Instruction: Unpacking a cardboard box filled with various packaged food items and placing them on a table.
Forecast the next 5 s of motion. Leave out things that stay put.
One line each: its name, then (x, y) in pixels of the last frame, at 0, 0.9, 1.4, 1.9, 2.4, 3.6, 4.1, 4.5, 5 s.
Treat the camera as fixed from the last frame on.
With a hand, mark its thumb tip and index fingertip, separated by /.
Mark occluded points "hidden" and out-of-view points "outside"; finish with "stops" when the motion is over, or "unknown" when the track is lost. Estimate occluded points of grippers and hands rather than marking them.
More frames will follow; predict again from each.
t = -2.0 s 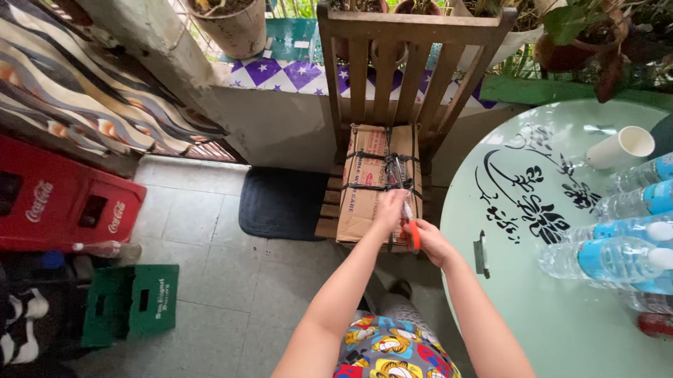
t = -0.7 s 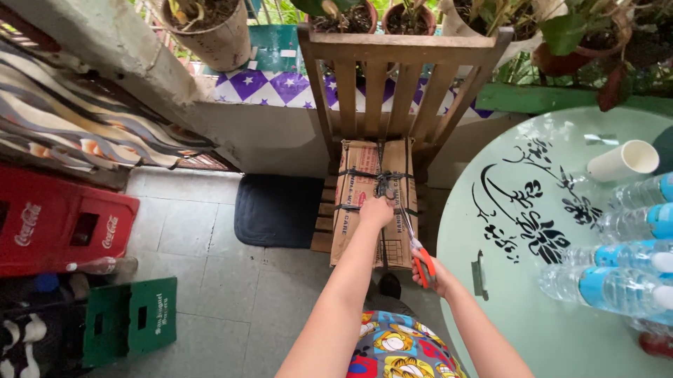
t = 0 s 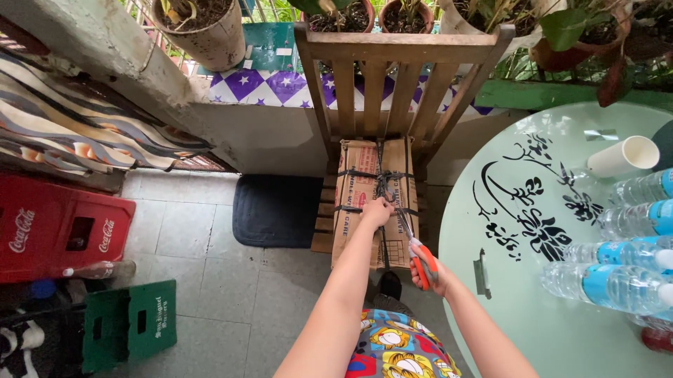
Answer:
orange-handled scissors: (414, 243) (414, 240) (407, 235) (403, 235) (416, 221) (416, 211) (408, 210) (400, 203) (400, 205)
left hand: (394, 207)/(387, 205) (391, 203)/(387, 203) (392, 206)/(390, 205) (387, 205)/(383, 204) (382, 198)/(385, 206) (387, 175)/(386, 171) (385, 182)/(386, 174) stops
right hand: (414, 245)/(413, 265) (413, 238)/(413, 261) (407, 235)/(405, 254) (399, 237)/(402, 255) (415, 216)/(410, 234) (412, 211)/(411, 230) (408, 209)/(405, 229) (397, 203)/(398, 222) (397, 207)/(399, 225)

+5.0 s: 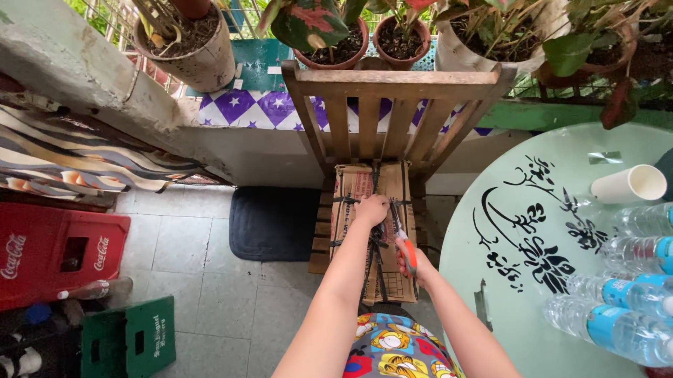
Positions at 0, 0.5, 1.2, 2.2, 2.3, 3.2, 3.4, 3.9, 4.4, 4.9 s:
orange-handled scissors: (401, 235) (401, 236) (408, 226) (389, 221) (389, 220) (387, 220) (388, 221) (382, 221) (389, 228) (410, 249)
black twine: (376, 228) (379, 232) (373, 237) (361, 237) (358, 236) (354, 246) (354, 247) (346, 260) (308, 314) outside
left hand: (386, 205)/(387, 203) (386, 204)/(388, 202) (377, 203)/(371, 204) (370, 205)/(371, 203) (370, 205)/(371, 203) (367, 204)/(368, 201) (367, 205)/(369, 204) (359, 218)/(360, 215) (312, 267)/(309, 264) (388, 272)/(384, 244)
right hand: (398, 238)/(400, 256) (398, 235)/(397, 254) (405, 226)/(406, 243) (388, 221)/(396, 238) (388, 219)/(397, 236) (385, 220)/(399, 235) (387, 222)/(400, 237) (378, 223)/(389, 236) (383, 234)/(399, 238) (410, 261)/(418, 259)

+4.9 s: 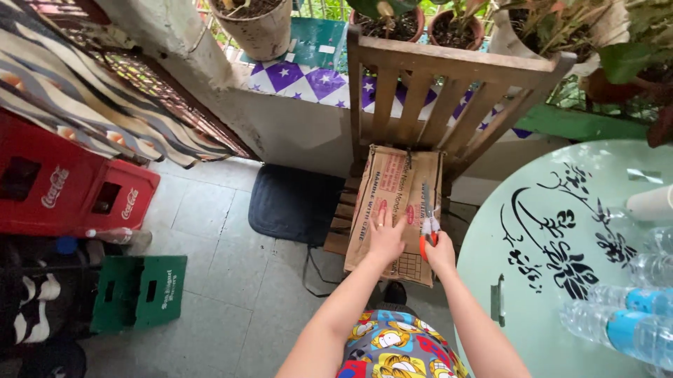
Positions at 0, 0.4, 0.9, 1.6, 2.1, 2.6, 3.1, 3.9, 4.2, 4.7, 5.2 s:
orange-handled scissors: (429, 223) (426, 226) (425, 226) (455, 223) (541, 276) stops
cardboard box: (396, 212) (393, 212) (381, 211) (386, 208) (392, 206) (402, 209) (401, 206) (399, 212) (387, 213) (380, 218) (385, 222)
left hand: (403, 244)/(404, 216) (396, 231)/(398, 216) (328, 206)/(327, 189) (401, 221)/(397, 202) (438, 208)/(429, 188) (452, 254)/(468, 232) (406, 244)/(396, 219) (406, 257)/(398, 235) (385, 258)/(381, 240) (376, 268)/(376, 248) (374, 268)/(371, 255)
right hand: (425, 239)/(433, 239) (424, 242)/(431, 242) (422, 240)/(430, 241) (449, 240)/(461, 235) (528, 286)/(548, 291) (486, 239)/(497, 231) (464, 226)/(491, 209) (459, 234)/(486, 222) (437, 243)/(463, 238) (408, 254)/(415, 254) (393, 271)/(396, 265)

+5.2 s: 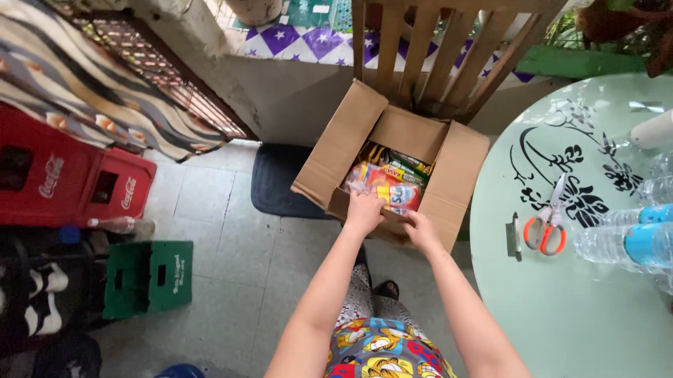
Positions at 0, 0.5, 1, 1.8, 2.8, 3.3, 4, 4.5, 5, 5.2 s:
clear plastic bag of sachets: (383, 190) (383, 190) (383, 190) (391, 196) (397, 183) (404, 194) (413, 181) (408, 188) stops
left hand: (384, 221)/(380, 208) (366, 246)/(366, 222) (362, 225)/(362, 221) (368, 179)/(361, 180) (430, 178)/(428, 177) (409, 174)/(405, 174) (429, 175)/(428, 174) (420, 168)/(419, 170) (419, 198)/(413, 193) (428, 195)/(426, 195)
right hand: (403, 223)/(405, 217) (383, 257)/(392, 243) (391, 242)/(392, 239) (407, 235)/(416, 224) (412, 186)/(413, 171) (423, 188)/(417, 189) (462, 188)/(461, 186) (427, 183)/(422, 185) (428, 188)/(424, 188) (436, 185)/(432, 185)

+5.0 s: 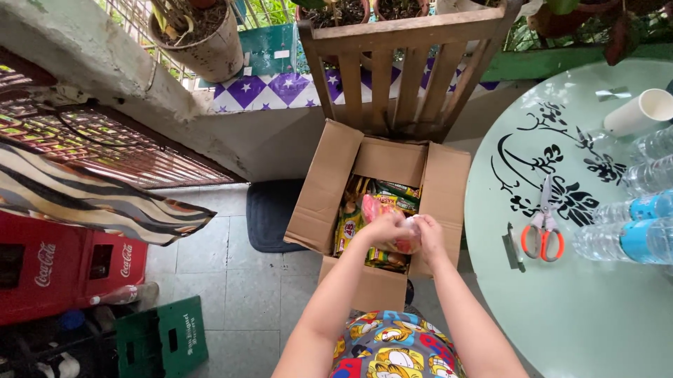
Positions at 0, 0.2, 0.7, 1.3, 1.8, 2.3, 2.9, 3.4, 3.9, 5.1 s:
clear plastic bag of sachets: (395, 226) (395, 224) (394, 224) (394, 225) (393, 218) (397, 222) (394, 219) (392, 223) (393, 244) (365, 209)
bunch of red-orange detergent packets: hidden hidden hidden hidden hidden (395, 221) (391, 216) (395, 218) (404, 215) (418, 215)
left hand: (410, 230)/(405, 225) (418, 226)/(417, 225) (413, 219)/(417, 217) (410, 214)/(406, 215) (409, 233)/(405, 228) (388, 231)/(372, 211) (384, 227)/(375, 200) (393, 243)/(383, 199) (387, 230)/(375, 192) (398, 210)/(412, 211)
right hand: (418, 217)/(414, 218) (425, 214)/(421, 214) (422, 211)/(416, 213) (416, 214)/(413, 222) (422, 223)/(421, 199) (421, 232)/(433, 203) (404, 217)/(407, 214) (396, 235)/(407, 213) (419, 221)/(423, 220) (460, 214)/(449, 213)

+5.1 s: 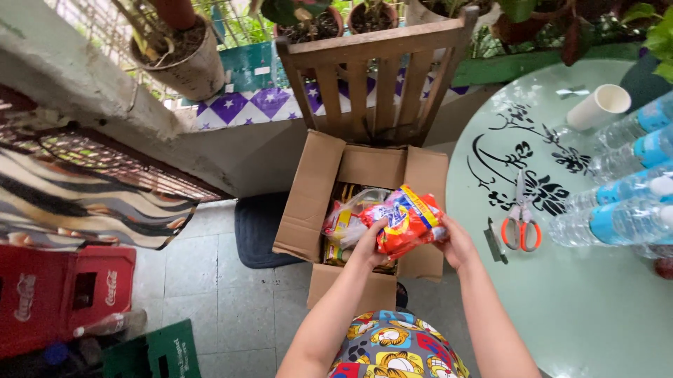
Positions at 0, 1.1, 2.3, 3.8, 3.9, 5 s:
orange-handled scissors: (520, 213) (520, 213) (520, 213) (546, 231) (546, 229) (535, 264)
bunch of red-orange detergent packets: (405, 222) (436, 235) (504, 196) (557, 137) (568, 135) (563, 138)
left hand: (385, 218)/(399, 217) (415, 231)/(417, 224) (479, 208)/(468, 199) (533, 146)/(516, 135) (543, 144)/(527, 127) (370, 203)/(369, 201)
right hand: (446, 217)/(435, 217) (470, 231)/(448, 220) (513, 207)/(502, 195) (514, 229)/(517, 210) (513, 229)/(517, 211) (505, 260)/(506, 254)

